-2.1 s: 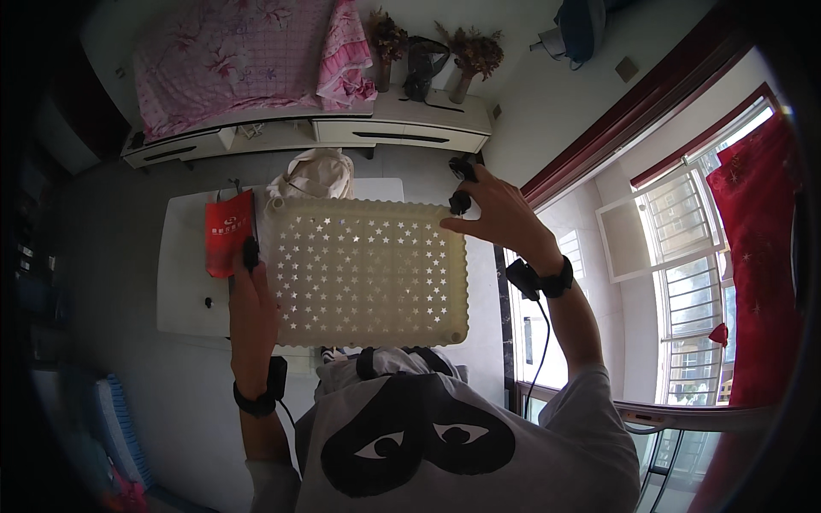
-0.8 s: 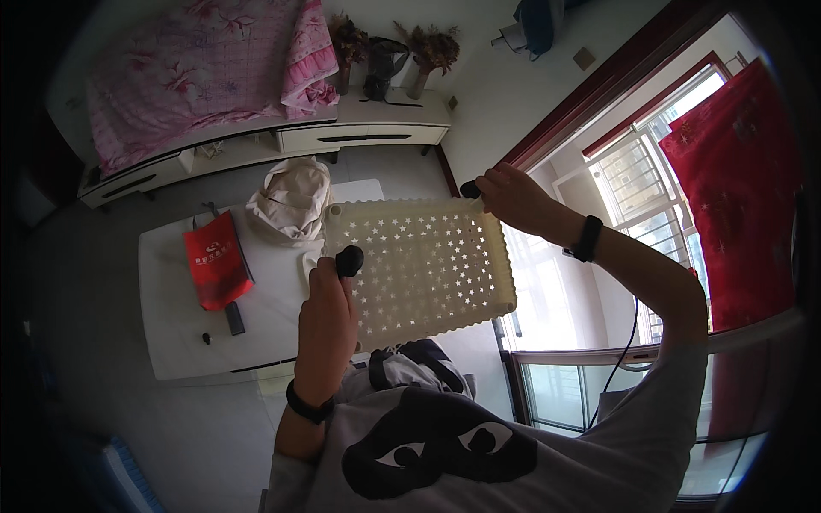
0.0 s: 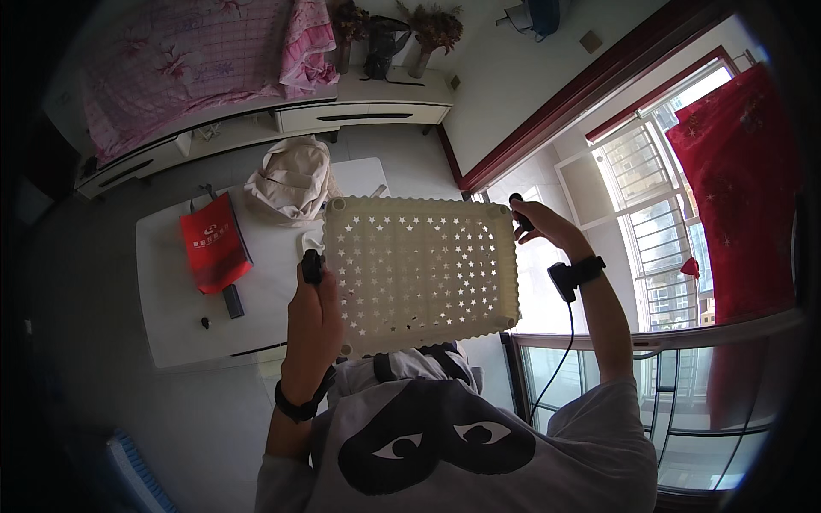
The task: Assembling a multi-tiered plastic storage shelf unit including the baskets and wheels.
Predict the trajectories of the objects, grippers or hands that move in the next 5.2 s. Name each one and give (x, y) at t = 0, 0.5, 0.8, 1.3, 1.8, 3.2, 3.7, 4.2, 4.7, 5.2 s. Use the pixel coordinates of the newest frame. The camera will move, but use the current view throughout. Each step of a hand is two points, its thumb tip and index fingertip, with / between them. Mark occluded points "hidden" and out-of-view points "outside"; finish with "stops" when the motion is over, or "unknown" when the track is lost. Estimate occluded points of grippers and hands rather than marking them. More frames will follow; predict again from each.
cream plastic tiered shelf: (421, 273) (455, 289) (472, 250) (449, 243) (451, 256) (494, 90) (404, 150) (397, 222) (393, 238) (372, 242)
black caster wheel: (312, 267) (347, 368) (410, 400) (398, 381) (334, 330) (376, 389) (331, 340) (248, 257) (263, 323) hidden
black caster wheel: (523, 222) (542, 224) (555, 226) hidden hidden hidden hidden hidden hidden hidden
black caster wheel: (516, 201) (523, 201) (543, 200) (531, 212) (527, 227) (576, 92) (508, 133) (471, 261) (485, 240) hidden
left hand: (325, 276)/(325, 274) (369, 353)/(350, 319) (430, 360)/(415, 368) (415, 362)/(400, 360) (346, 337)/(357, 344) (398, 356)/(387, 361) (340, 332)/(335, 325) (246, 263)/(261, 263) (277, 312)/(304, 331) (284, 314)/(293, 298)
right hand: (514, 199)/(515, 220) (538, 201)/(528, 221) (558, 198)/(552, 217) (526, 219)/(520, 234) (520, 240)/(515, 252) (594, 97)/(575, 105) (524, 127)/(509, 149) (477, 283)/(470, 291) (486, 244)/(469, 258) (452, 248)/(437, 249)

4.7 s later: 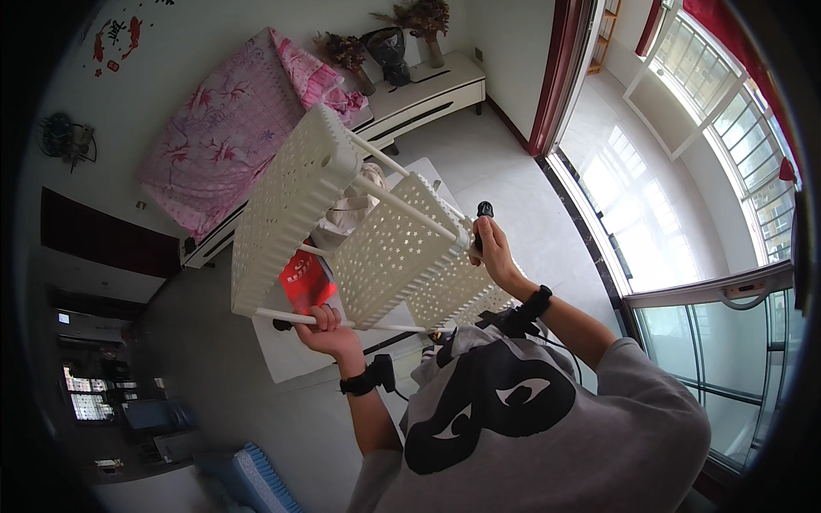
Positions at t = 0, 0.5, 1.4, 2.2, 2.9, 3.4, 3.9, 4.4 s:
cream plastic tiered shelf: (372, 237) (393, 240) (390, 251) (335, 250) (343, 244) (342, 244) (346, 248) (358, 251)
black caster wheel: (282, 322) hidden hidden (250, 258) (243, 224) (249, 224) (269, 224) (275, 225)
black caster wheel: hidden hidden hidden (445, 222) (431, 225) (432, 223) (428, 232) (428, 158)
black caster wheel: (485, 210) hidden hidden (451, 184) (437, 188) (437, 187) (431, 194) (412, 131)
left hand: (294, 313)/(316, 326) (328, 316)/(339, 302) (351, 326)/(354, 315) (245, 266)/(245, 260) (249, 232)/(256, 225) (254, 234)/(263, 230) (274, 234)/(275, 230) (279, 237)/(279, 229)
right hand: (483, 214)/(474, 233) (480, 225)/(467, 230) (474, 241)/(466, 239) (425, 219)/(434, 213) (409, 223)/(421, 216) (411, 221)/(423, 215) (413, 232)/(420, 226) (405, 165)/(415, 158)

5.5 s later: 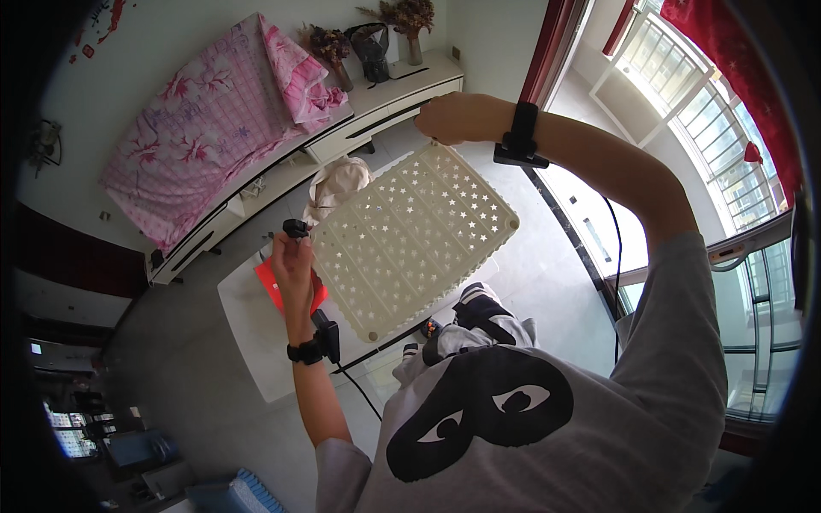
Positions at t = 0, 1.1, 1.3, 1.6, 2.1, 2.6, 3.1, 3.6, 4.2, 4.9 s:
black caster wheel: (295, 228) (297, 229) (300, 227) (297, 229) (297, 233) (301, 235) (301, 239) (303, 234) (306, 234) (301, 245)
black caster wheel: hidden hidden hidden (416, 125) (416, 125) (417, 133) (418, 141) (425, 129) (427, 147) (414, 86)
left hand: (307, 239)/(300, 239) (307, 242)/(303, 240) (307, 241)/(305, 238) (306, 243)/(304, 238) (307, 246)/(305, 234) (303, 236)/(321, 219) (306, 235)/(320, 222) (315, 239)/(307, 236) (317, 242)/(313, 240) (311, 254)/(308, 247)
right hand: (438, 133)/(439, 128) (451, 132)/(447, 129) (455, 129)/(455, 128) (447, 140)/(449, 135) (452, 140)/(450, 135) (450, 137)/(453, 134) (454, 141)/(451, 133) (458, 137)/(459, 132) (453, 139)/(456, 132) (425, 124)/(445, 114)

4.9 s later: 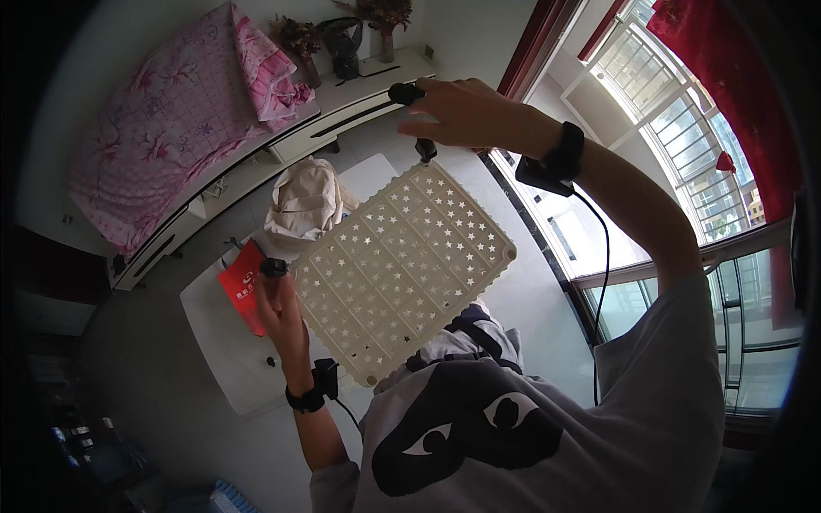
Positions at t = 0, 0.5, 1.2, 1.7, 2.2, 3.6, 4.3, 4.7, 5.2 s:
cream plastic tiered shelf: (398, 272) (386, 277) (381, 285) (383, 286) (392, 290) (397, 265) (420, 251) (427, 247) (419, 249)
black caster wheel: (273, 268) (255, 282) (250, 298) (246, 295) (249, 297) (259, 273) (274, 258) (280, 247) (277, 253)
black caster wheel: (426, 149) (408, 158) (397, 169) (401, 165) (411, 170) (399, 170) (385, 175) (394, 168) (403, 159)
black caster wheel: (404, 94) (413, 144) (394, 151) (397, 145) (399, 155) (393, 151) (392, 165) (398, 155) (398, 140)
left hand: (285, 278)/(281, 269) (299, 348)/(283, 327) (344, 366)/(313, 364) (338, 370)/(309, 369) (339, 373)/(312, 370) (381, 319)/(334, 306) (450, 213)/(422, 170) (457, 210)/(426, 169) (438, 224)/(406, 177)
right hand: (414, 137)/(434, 126) (425, 160)/(403, 162) (416, 170)/(392, 178) (414, 178)/(405, 171) (426, 180)/(415, 180) (410, 161)/(388, 175) (408, 166)/(389, 193) (417, 164)/(394, 178) (422, 174)/(402, 167)

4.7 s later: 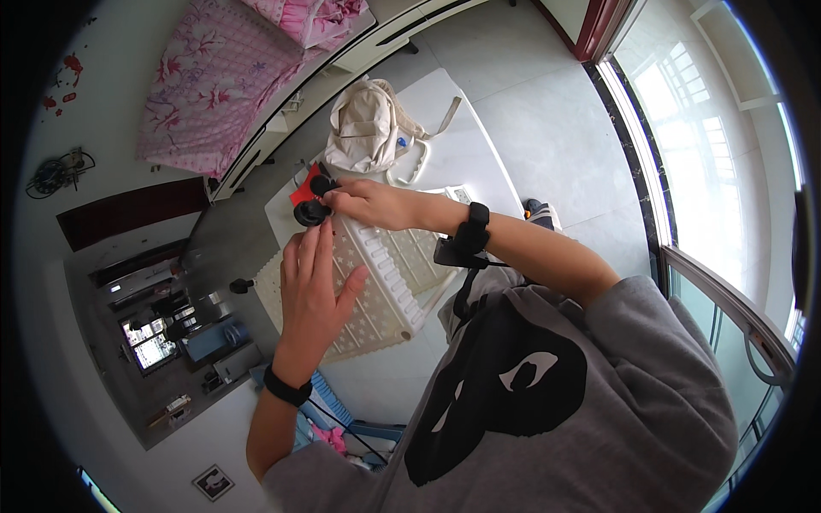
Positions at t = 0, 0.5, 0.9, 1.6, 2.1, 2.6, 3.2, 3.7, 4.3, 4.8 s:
cream plastic tiered shelf: (368, 273) (358, 276) (354, 284) (343, 283) (344, 292) (345, 285) (340, 281) (346, 269) (344, 273) (345, 277)
black caster wheel: (240, 286) (240, 288) (240, 287) (239, 283) (245, 283) (245, 278) (243, 278) (245, 261) (243, 267) (244, 270)
black caster wheel: (309, 213) (306, 213) (311, 218) (320, 202) (335, 205) (332, 194) (331, 192) (340, 165) (334, 167) (334, 173)
black caster wheel: (322, 186) (305, 183) (303, 195) (312, 178) (319, 173) (324, 158) (431, 230) (421, 319) (434, 330) (429, 335)
left hand: (363, 269)/(329, 222) (352, 274)/(316, 227) (361, 275)/(308, 228) (365, 265)/(312, 218) (374, 271)/(318, 225) (366, 267)/(314, 224) (289, 349)/(261, 327) (305, 332)/(322, 309) (311, 334)/(345, 324) (308, 342)/(341, 317)
right hand: (334, 203)/(327, 207) (329, 225)/(317, 210) (328, 229)/(322, 215) (332, 219)/(325, 199) (350, 216)/(343, 195) (354, 200)/(338, 186) (434, 260)/(419, 196) (403, 333)/(404, 301) (418, 321)/(408, 290) (411, 326)/(399, 286)

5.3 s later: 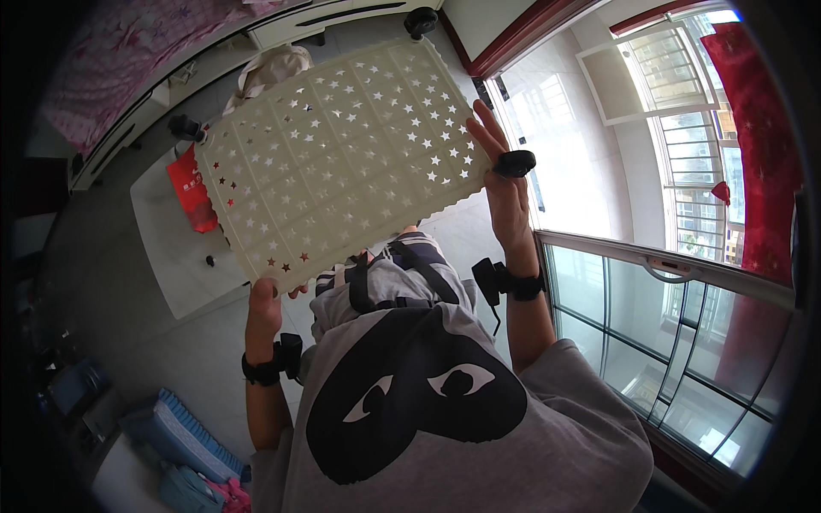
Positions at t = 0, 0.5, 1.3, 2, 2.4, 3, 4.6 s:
cream plastic tiered shelf: (344, 160) (345, 161) (330, 158) (277, 110) (292, 123) (283, 165) (258, 178)
black caster wheel: (185, 127) (186, 127) (177, 124) (115, 100) hidden hidden hidden
black caster wheel: (516, 163) (517, 162) (506, 162) outside hidden hidden hidden
left hand: (258, 280)/(292, 249) (259, 280)/(295, 249) (263, 273)/(296, 252) (133, 235)/(175, 255) (84, 319)/(127, 328) (117, 324)/(136, 327) unknown
right hand: (491, 175)/(468, 125) (488, 168)/(469, 125) (493, 171)/(492, 142) (442, 181)/(444, 170) (446, 162)/(473, 176) (484, 115)/(487, 116) (312, 286)/(306, 273)

